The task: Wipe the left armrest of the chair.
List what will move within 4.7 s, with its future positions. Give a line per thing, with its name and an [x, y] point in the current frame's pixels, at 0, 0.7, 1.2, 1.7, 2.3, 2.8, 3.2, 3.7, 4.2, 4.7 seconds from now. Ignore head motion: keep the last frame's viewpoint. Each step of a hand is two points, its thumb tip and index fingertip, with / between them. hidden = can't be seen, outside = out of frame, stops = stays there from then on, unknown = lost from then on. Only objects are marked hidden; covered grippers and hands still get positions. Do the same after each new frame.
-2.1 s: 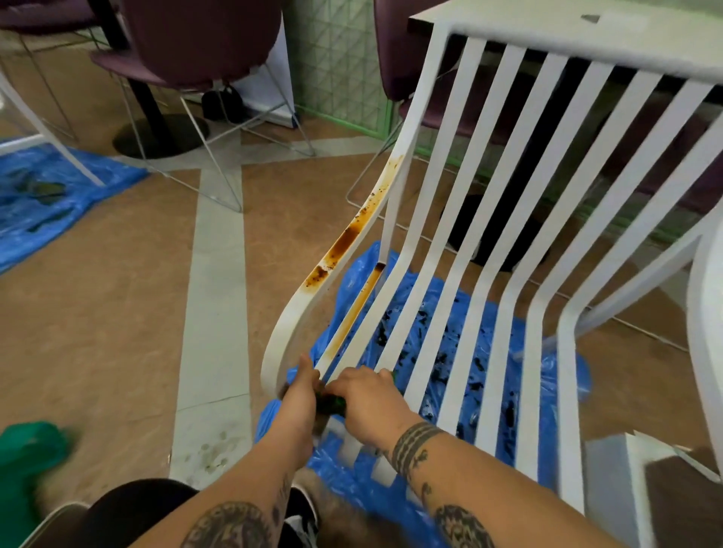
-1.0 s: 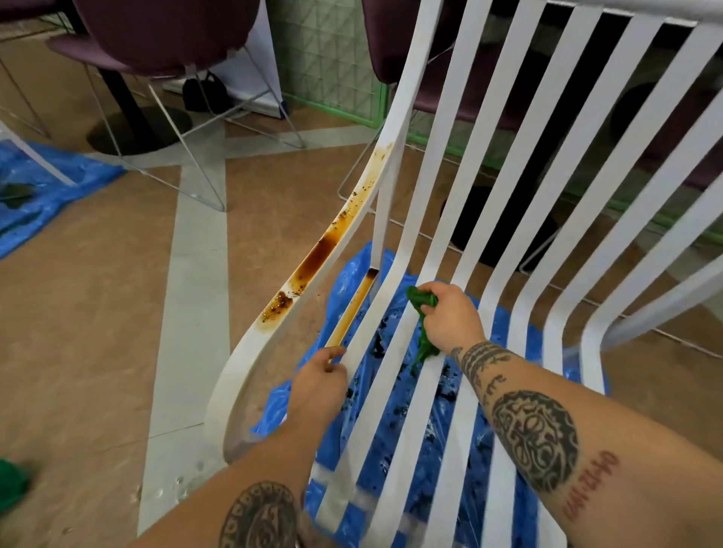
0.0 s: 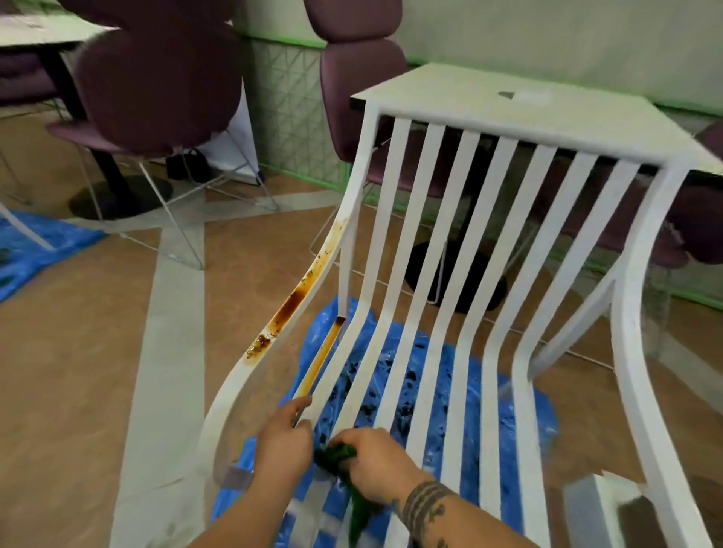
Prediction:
green cleaning cloth: [343, 475] [415, 498] [472, 479] [491, 378] [454, 328] [449, 296] [463, 316] [474, 332] [484, 321] [528, 410]
left hand: [301, 422]/[311, 393] [448, 437]/[422, 401] [432, 395]/[451, 365] [484, 357]/[485, 356] [451, 311]/[456, 312] [425, 256]/[420, 261] [423, 259]/[419, 266] [451, 314]/[448, 309] [459, 294]/[460, 273] [565, 311]/[677, 262]
right hand: [351, 461]/[328, 451] [442, 420]/[421, 410] [526, 406]/[486, 409] [516, 346]/[487, 345] [459, 311]/[469, 297] [460, 284]/[468, 292] [473, 306]/[480, 311] [487, 319]/[493, 324] [499, 307]/[508, 279] [639, 315]/[642, 227]

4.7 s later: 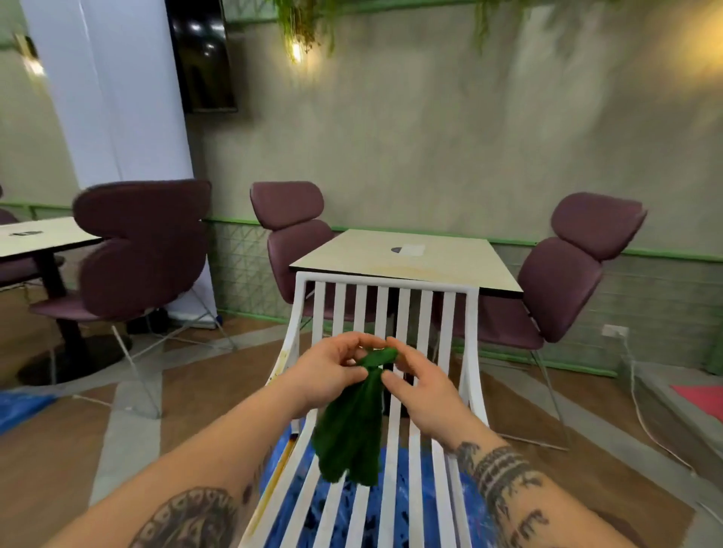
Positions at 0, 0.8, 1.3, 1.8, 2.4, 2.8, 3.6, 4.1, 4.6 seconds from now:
green cleaning cloth: [352, 418] [384, 448] [377, 392] [373, 345] [384, 364] [348, 384] [355, 403] [331, 402] [347, 440]
left hand: [361, 374]/[385, 349] [351, 405]/[354, 394] [303, 385]/[303, 378] [263, 285]/[258, 278] [379, 287]/[388, 265] [369, 296]/[370, 293] [319, 316]/[330, 324] [304, 287]/[329, 318] [309, 359]/[302, 366]
right hand: [382, 370]/[383, 338] [421, 318]/[414, 326] [467, 284]/[454, 288] [522, 255]/[512, 264] [364, 280]/[369, 283] [381, 309]/[374, 315] [401, 300]/[414, 320] [348, 387]/[333, 386] [359, 367]/[347, 391]

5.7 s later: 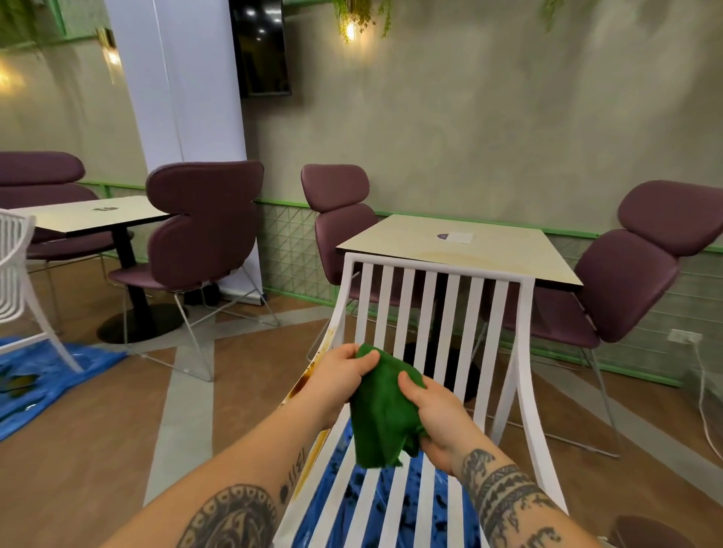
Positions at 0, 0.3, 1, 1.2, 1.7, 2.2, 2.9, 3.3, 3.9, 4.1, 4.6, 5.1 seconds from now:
green cleaning cloth: [383, 407] [384, 403] [346, 336] [338, 318] [337, 349] [333, 359] [290, 328] [315, 354] [310, 357] [305, 363] [303, 373] [286, 383]
left hand: [378, 352]/[379, 355] [376, 383]/[379, 364] [298, 340]/[303, 341] [312, 341]/[321, 342] [318, 352]/[323, 352] [310, 357]/[316, 356] [295, 319]/[297, 305] [326, 342]/[330, 337] [320, 349]/[329, 346] [314, 357]/[324, 354] [312, 363]/[320, 361] [294, 364]/[304, 366]
right hand: [401, 371]/[387, 371] [396, 360]/[382, 361] [343, 319]/[340, 314] [339, 319]/[333, 314] [335, 336]/[325, 339] [337, 352]/[320, 352] [337, 315]/[337, 317] [329, 335]/[331, 339] [330, 337]/[332, 338] [329, 337]/[331, 339] [323, 376]/[319, 366] [327, 370]/[323, 364]

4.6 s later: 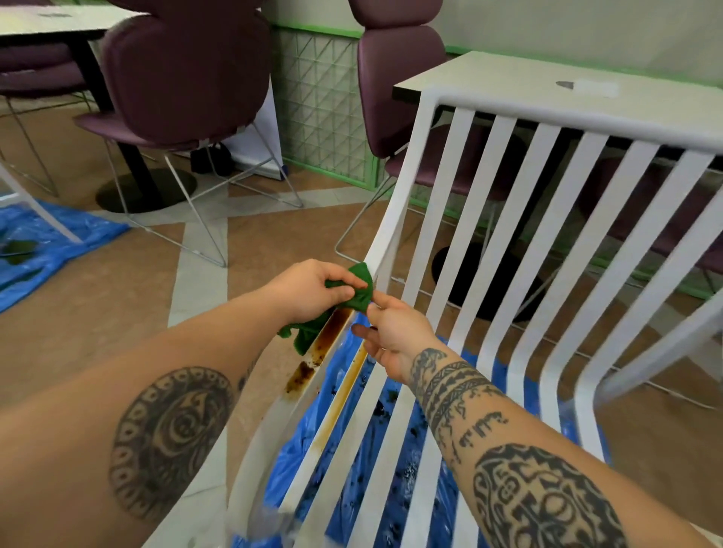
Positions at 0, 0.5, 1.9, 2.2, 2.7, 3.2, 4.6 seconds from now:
green cleaning cloth: [339, 302] [311, 322] [271, 417] [237, 470] [278, 427] [425, 346] [283, 433]
left hand: [354, 287]/[368, 284] [324, 291]/[342, 294] [272, 411]/[300, 404] [245, 471]/[275, 468] [301, 371]/[295, 322] [291, 250]/[304, 275] [179, 296]/[270, 305]
right hand: [372, 309]/[366, 291] [382, 305]/[374, 292] [300, 417]/[296, 423] [280, 465]/[278, 469] [312, 386]/[325, 322] [421, 293]/[430, 249] [270, 432]/[253, 397]

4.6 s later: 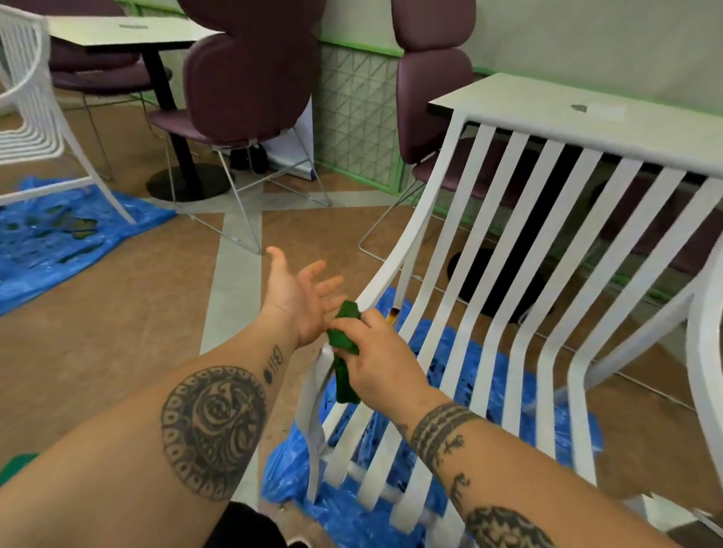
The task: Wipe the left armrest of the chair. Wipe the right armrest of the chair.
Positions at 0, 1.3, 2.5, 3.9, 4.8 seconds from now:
green cleaning cloth: [345, 345] [356, 348] [628, 414] [663, 397] [410, 253]
left hand: [275, 246]/[329, 265] [352, 276]/[358, 294] [708, 320]/[699, 281] [656, 178]/[614, 180] [421, 179]/[431, 194]
right hand: [336, 342]/[324, 319] [364, 350]/[341, 326] outside outside/[676, 261] [439, 227]/[424, 220]

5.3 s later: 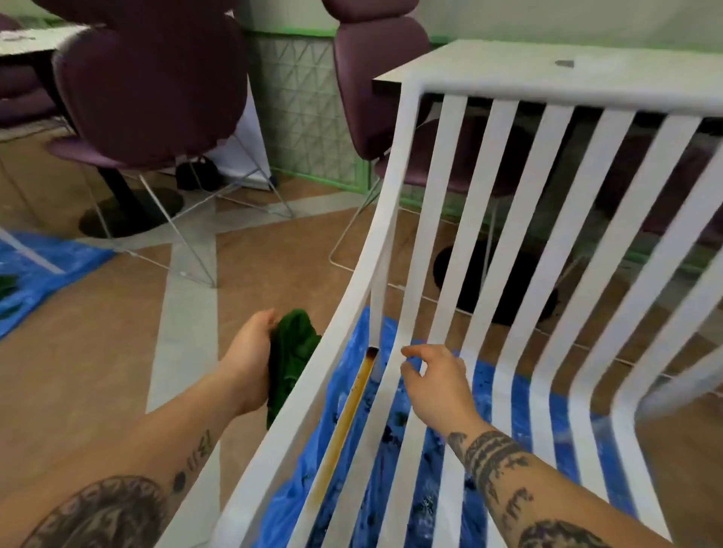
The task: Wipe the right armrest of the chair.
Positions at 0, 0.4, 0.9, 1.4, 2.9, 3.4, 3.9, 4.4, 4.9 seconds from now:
green cleaning cloth: [291, 356] [336, 352] [371, 350] [367, 354] [350, 361] [340, 348] [356, 363] [369, 364] [363, 370]

